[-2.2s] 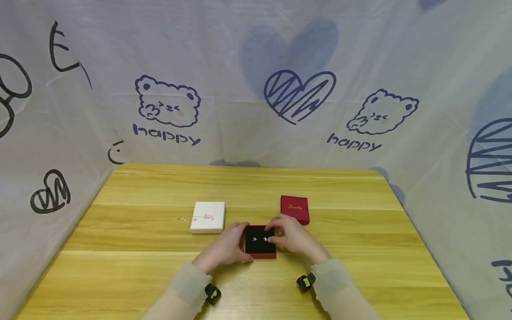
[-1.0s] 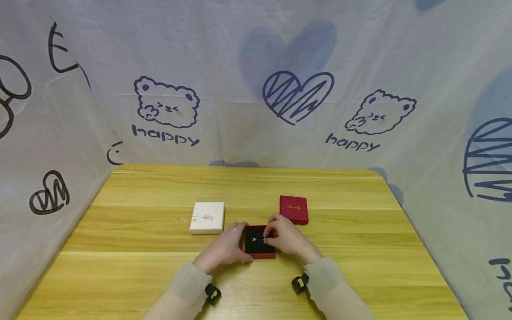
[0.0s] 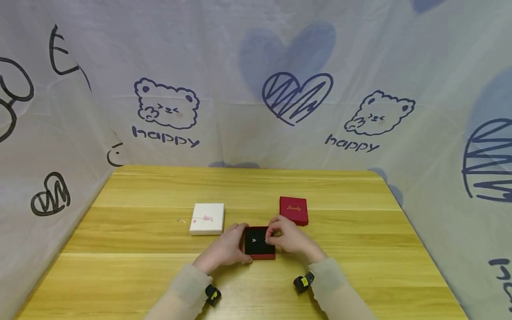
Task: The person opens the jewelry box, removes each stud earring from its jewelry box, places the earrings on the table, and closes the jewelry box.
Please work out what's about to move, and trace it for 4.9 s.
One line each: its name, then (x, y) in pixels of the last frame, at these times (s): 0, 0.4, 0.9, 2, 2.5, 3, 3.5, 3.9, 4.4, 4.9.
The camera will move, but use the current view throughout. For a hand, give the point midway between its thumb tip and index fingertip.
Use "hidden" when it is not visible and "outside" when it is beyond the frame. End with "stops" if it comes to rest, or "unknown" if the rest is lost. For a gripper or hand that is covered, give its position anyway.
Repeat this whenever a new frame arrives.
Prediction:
small silver stud earring: (266, 240) (277, 237) (293, 237) hidden hidden hidden hidden hidden hidden hidden
right hand: (265, 236) (274, 232) (290, 233) (297, 229) (291, 223) (267, 228) (258, 231) (255, 233) (254, 235) (253, 237)

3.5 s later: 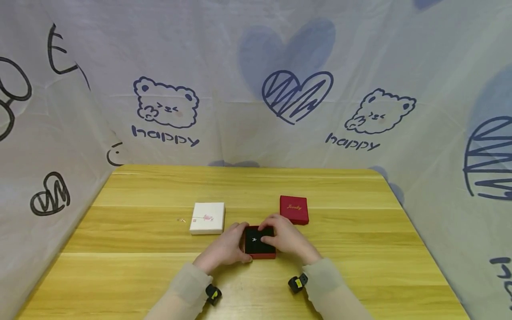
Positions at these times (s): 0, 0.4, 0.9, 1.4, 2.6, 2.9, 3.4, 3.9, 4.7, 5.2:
small silver stud earring: (254, 239) (254, 239) (255, 239) (255, 240) (269, 235) (284, 232) (304, 232) (306, 237) (304, 241) (304, 242)
right hand: (259, 230) (255, 232) (254, 235) (254, 236) (267, 231) (280, 226) (300, 225) (303, 231) (300, 234) (300, 235)

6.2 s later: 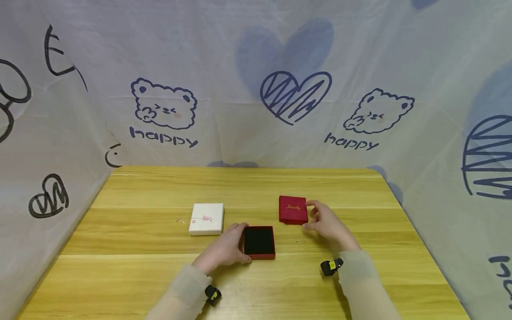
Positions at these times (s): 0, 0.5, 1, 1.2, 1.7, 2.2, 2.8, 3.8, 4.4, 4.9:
red jewelry box lid with gold lettering: (293, 209) (293, 209) (292, 209) (292, 209) (292, 210) (289, 211) (280, 213) (263, 232) (261, 234) (260, 236)
right hand: (300, 212) (297, 206) (296, 206) (295, 207) (295, 208) (292, 209) (284, 212) (269, 227) (265, 230) (265, 231)

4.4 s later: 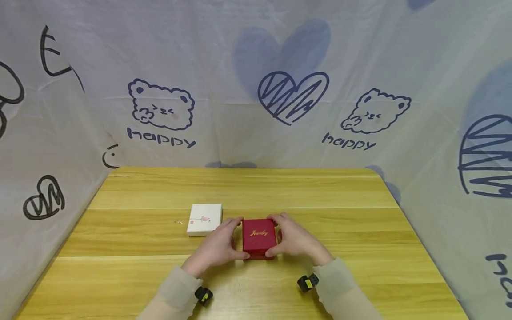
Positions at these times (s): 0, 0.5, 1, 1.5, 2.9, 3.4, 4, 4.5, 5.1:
red jewelry box base with black insert: (258, 255) (258, 255) (258, 255) (258, 255) (258, 258) (258, 258) (272, 240) (277, 234) (281, 233)
red jewelry box lid with gold lettering: (259, 235) (258, 236) (258, 238) (258, 240) (258, 241) (258, 241) (271, 224) (276, 219) (281, 219)
left hand: (246, 231) (245, 233) (246, 235) (246, 237) (245, 239) (246, 238) (258, 222) (263, 217) (266, 220)
right hand: (264, 231) (263, 232) (263, 233) (263, 234) (263, 237) (263, 236) (275, 221) (281, 215) (284, 215)

